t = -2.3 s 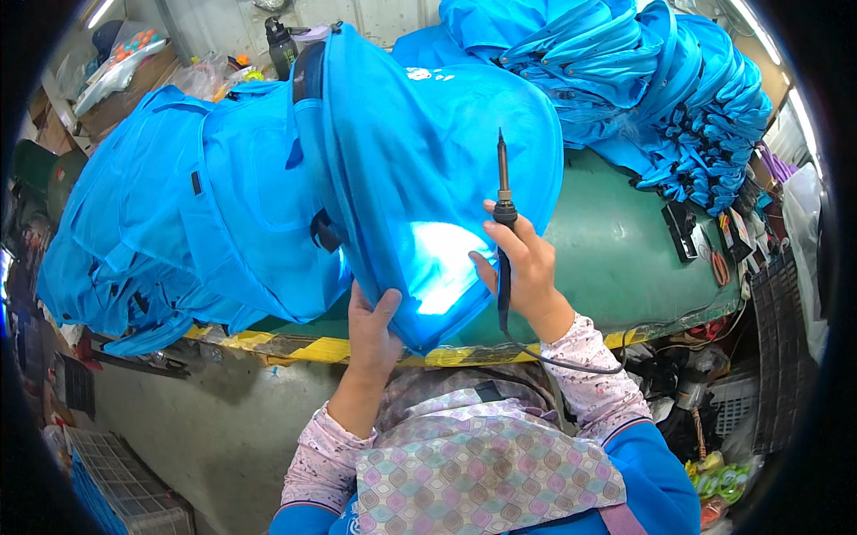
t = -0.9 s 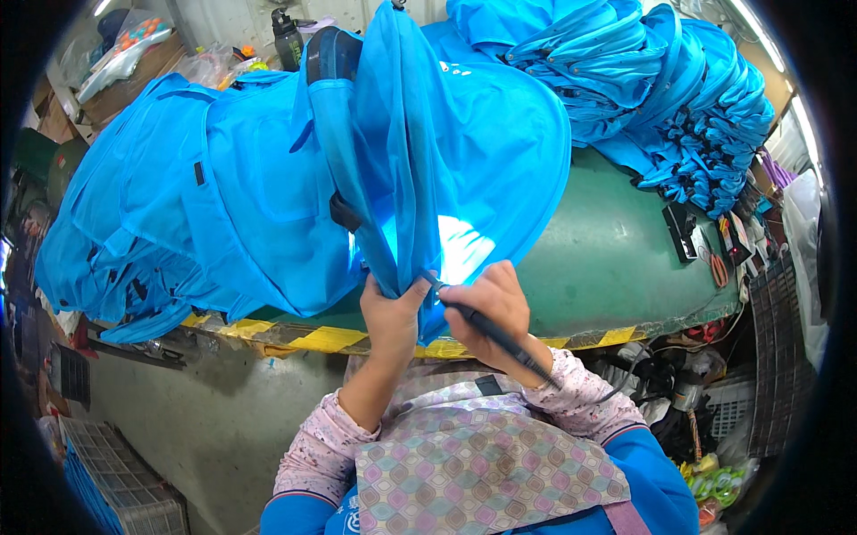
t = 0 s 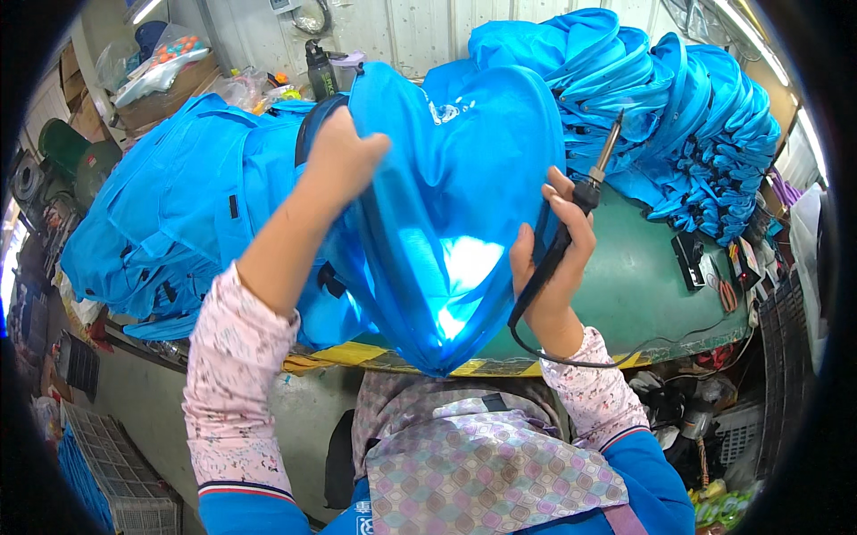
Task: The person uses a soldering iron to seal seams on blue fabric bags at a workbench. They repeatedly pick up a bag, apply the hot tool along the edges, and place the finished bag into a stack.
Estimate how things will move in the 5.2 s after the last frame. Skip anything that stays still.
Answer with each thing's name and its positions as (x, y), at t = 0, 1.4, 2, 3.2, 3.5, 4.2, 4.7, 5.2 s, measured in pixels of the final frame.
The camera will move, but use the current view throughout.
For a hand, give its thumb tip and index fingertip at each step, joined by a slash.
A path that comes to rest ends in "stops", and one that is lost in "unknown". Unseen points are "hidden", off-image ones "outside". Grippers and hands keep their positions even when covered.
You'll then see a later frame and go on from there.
black soldering iron: (584, 201) (549, 216) (511, 366) (526, 292) (500, 358) (606, 243) (594, 179) (619, 230)
blue fabric bag with bear print: (435, 207) (451, 190) (466, 195) (479, 199) (491, 200) (474, 198) (485, 116) (533, 27)
left hand: (380, 123)/(364, 112) (452, 290)/(450, 276) (459, 288)/(454, 281) (446, 315)/(435, 303) (460, 301)/(454, 297) (447, 296)/(433, 285) (482, 231)/(475, 196) (562, 63)/(552, 48)
right hand: (527, 222)/(554, 195) (494, 238)/(521, 212) (492, 357)/(498, 341) (496, 322)/(506, 292) (485, 351)/(486, 330) (571, 258)/(596, 237) (530, 220)/(584, 177) (585, 246)/(613, 228)

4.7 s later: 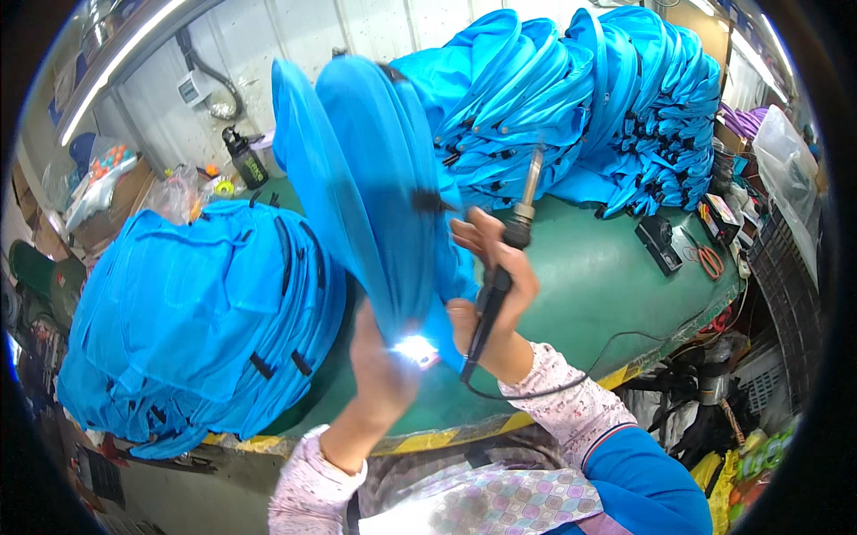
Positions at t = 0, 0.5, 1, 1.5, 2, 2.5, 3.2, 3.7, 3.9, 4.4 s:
black soldering iron: (513, 241) (572, 257) (571, 256) (493, 308) (515, 325) (529, 273) (497, 202) (538, 329) (499, 434) (487, 430)
blue fabric bag with bear print: (382, 194) (434, 54) (409, 90) stops
blue fabric bag with bear print: (194, 294) (194, 294) (194, 294) (194, 294) (174, 300) (287, 342) (339, 310) (369, 295) (356, 293) (358, 292)
left hand: (411, 319)/(392, 288) (473, 84)/(459, 71) (442, 137)/(431, 111) (304, 318)/(282, 285) (268, 299)/(258, 293) (107, 234)/(96, 230) (416, 389)/(417, 381) (428, 376)/(414, 357) (424, 365)/(416, 349) (429, 362)/(425, 347)
right hand: (448, 310)/(500, 243) (537, 288)/(564, 257) (542, 290)/(565, 255) (467, 341)/(476, 313) (488, 358)/(499, 325) (419, 355)/(548, 209) (433, 222)/(492, 159) (503, 346)/(520, 324) (477, 425)/(476, 412) (466, 416)/(465, 408)

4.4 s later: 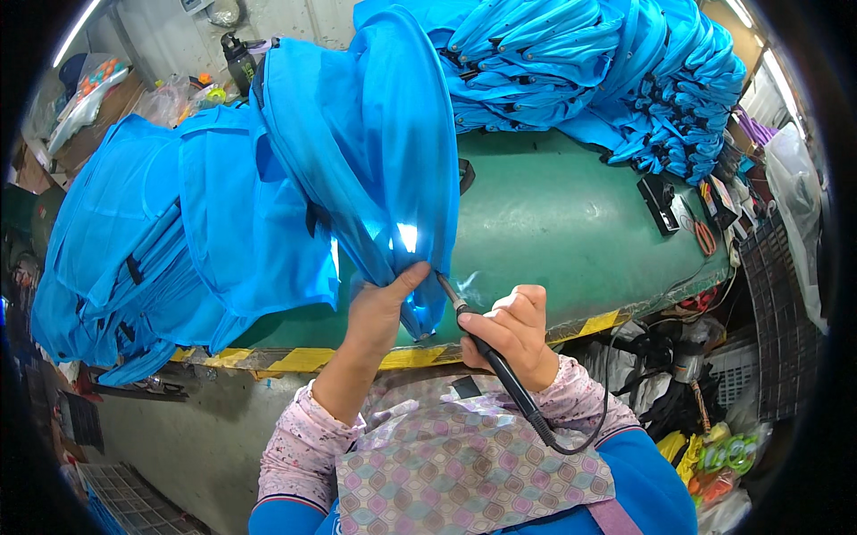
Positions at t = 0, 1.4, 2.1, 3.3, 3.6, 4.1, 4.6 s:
black soldering iron: (485, 345) (448, 220) (456, 336) (585, 174) (723, 202) (537, 188) (527, 210)
blue fabric bag with bear print: (355, 181) (360, 180) (364, 180) (362, 194) (352, 173) (339, 179) (394, 169)
left hand: (423, 267)/(417, 253) (418, 285)/(402, 263) (412, 280)/(399, 266) (236, 125)/(217, 119) outside (397, 376)/(375, 332) (391, 265)/(388, 245)
right hand: (462, 328)/(464, 315) (409, 265)/(425, 228) (431, 324)/(432, 309) (521, 200)/(568, 167) (640, 175)/(725, 162) (469, 214)/(504, 188) (456, 237)/(486, 216)

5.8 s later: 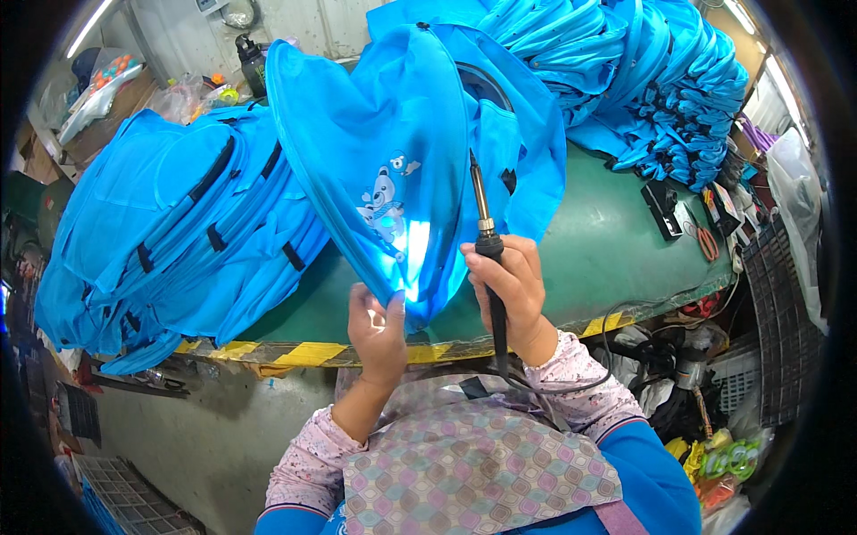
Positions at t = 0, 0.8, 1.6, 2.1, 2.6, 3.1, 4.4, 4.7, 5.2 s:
black soldering iron: (490, 254) (453, 342) (518, 173) (595, 176) (591, 187) (537, 198) (545, 128) (563, 161) (541, 156)
blue fabric bag with bear print: (415, 167) (426, 162) (444, 107) outside (544, 10) (442, 8) stops
blue fabric bag with bear print: (154, 187) (154, 187) (154, 187) (154, 187) (154, 187) (154, 187) (342, 172) (359, 189) (369, 191)
left hand: (400, 289)/(385, 273) (412, 283)/(403, 279) (449, 277)/(405, 233) (495, 11)/outside (564, 25)/(564, 2) (256, 227)/(250, 198) (173, 143)/(184, 145) (371, 350)/(357, 333) (436, 286)/(434, 277)
right hand: (464, 280)/(465, 257) (435, 335)/(430, 318) (472, 197)/(516, 147) (555, 194)/(586, 171) (558, 210)/(583, 186) (506, 228)/(524, 197) (467, 132)/(554, 86) (516, 157)/(565, 127) (476, 182)/(530, 144)

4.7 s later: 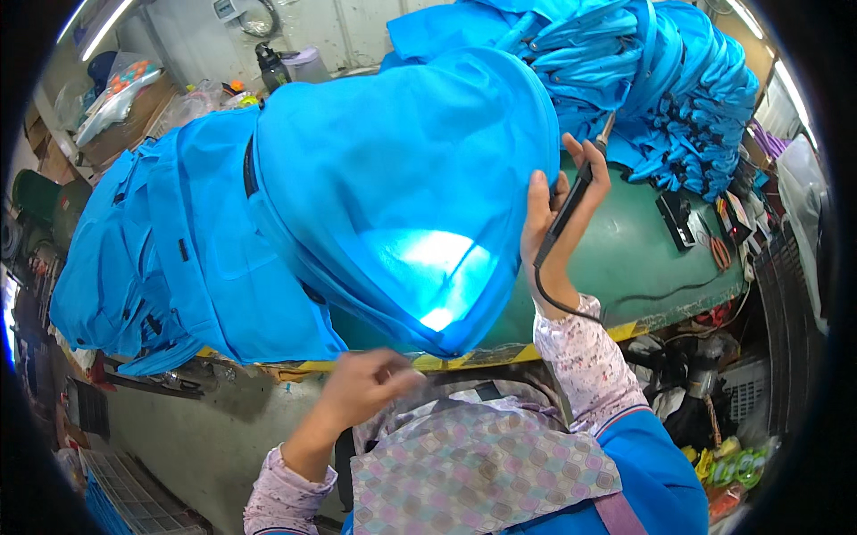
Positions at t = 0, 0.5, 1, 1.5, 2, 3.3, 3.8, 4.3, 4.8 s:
black soldering iron: (584, 178) (564, 174) (518, 362) (553, 319) (534, 227) (474, 348) (578, 230) (581, 177) (716, 209)
blue fabric bag with bear print: (388, 201) (395, 201) (393, 193) (397, 190) (411, 202) (416, 193) (412, 192) (412, 192) (412, 201)
left hand: (397, 355)/(383, 339) (460, 295)/(458, 286) (461, 290)/(458, 281) (460, 287)/(454, 273) (391, 306)/(388, 282) (434, 287)/(426, 272) (431, 295)/(423, 279) (308, 117)/(278, 94) outside
right hand: (540, 173)/(586, 145) (502, 197)/(554, 162) (505, 351)/(505, 338) (518, 313)/(535, 292) (511, 244)/(510, 224) (457, 337)/(451, 321) (539, 240)/(559, 219) (532, 197)/(557, 165) (605, 197)/(712, 193)

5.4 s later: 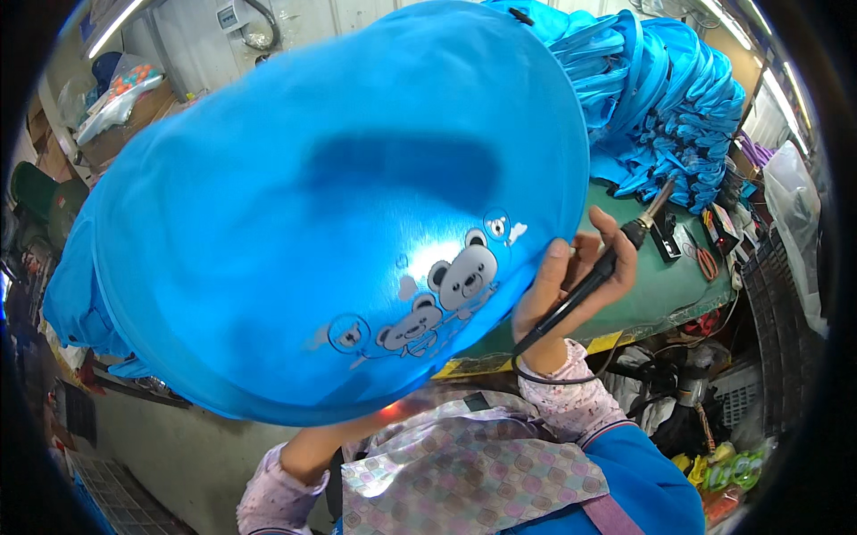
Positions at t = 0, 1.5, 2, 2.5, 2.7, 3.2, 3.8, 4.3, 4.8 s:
black soldering iron: (627, 241) (505, 339) (468, 370) (470, 346) (530, 300) (535, 146) (579, 208) (592, 201) (533, 230)
blue fabric bag with bear print: (355, 221) (411, 206) (434, 200) (441, 196) (439, 199) (420, 131) (521, 9) (496, 34) (496, 34)
left hand: (422, 415)/(432, 356) (412, 301)/(386, 283) (422, 310)/(415, 303) (430, 308)/(415, 299) (429, 304)/(410, 292) (440, 269)/(426, 225) (539, 49)/(544, 27) (427, 217)/(448, 195) (293, 218)/(276, 185)
right hand: (555, 244)/(614, 228) (478, 345)/(486, 321) (450, 359)/(445, 344) (439, 329)/(437, 315) (516, 322)/(521, 288) (471, 194)/(520, 136) (550, 223)/(572, 202) (575, 218)/(584, 199) (506, 259)/(520, 228)

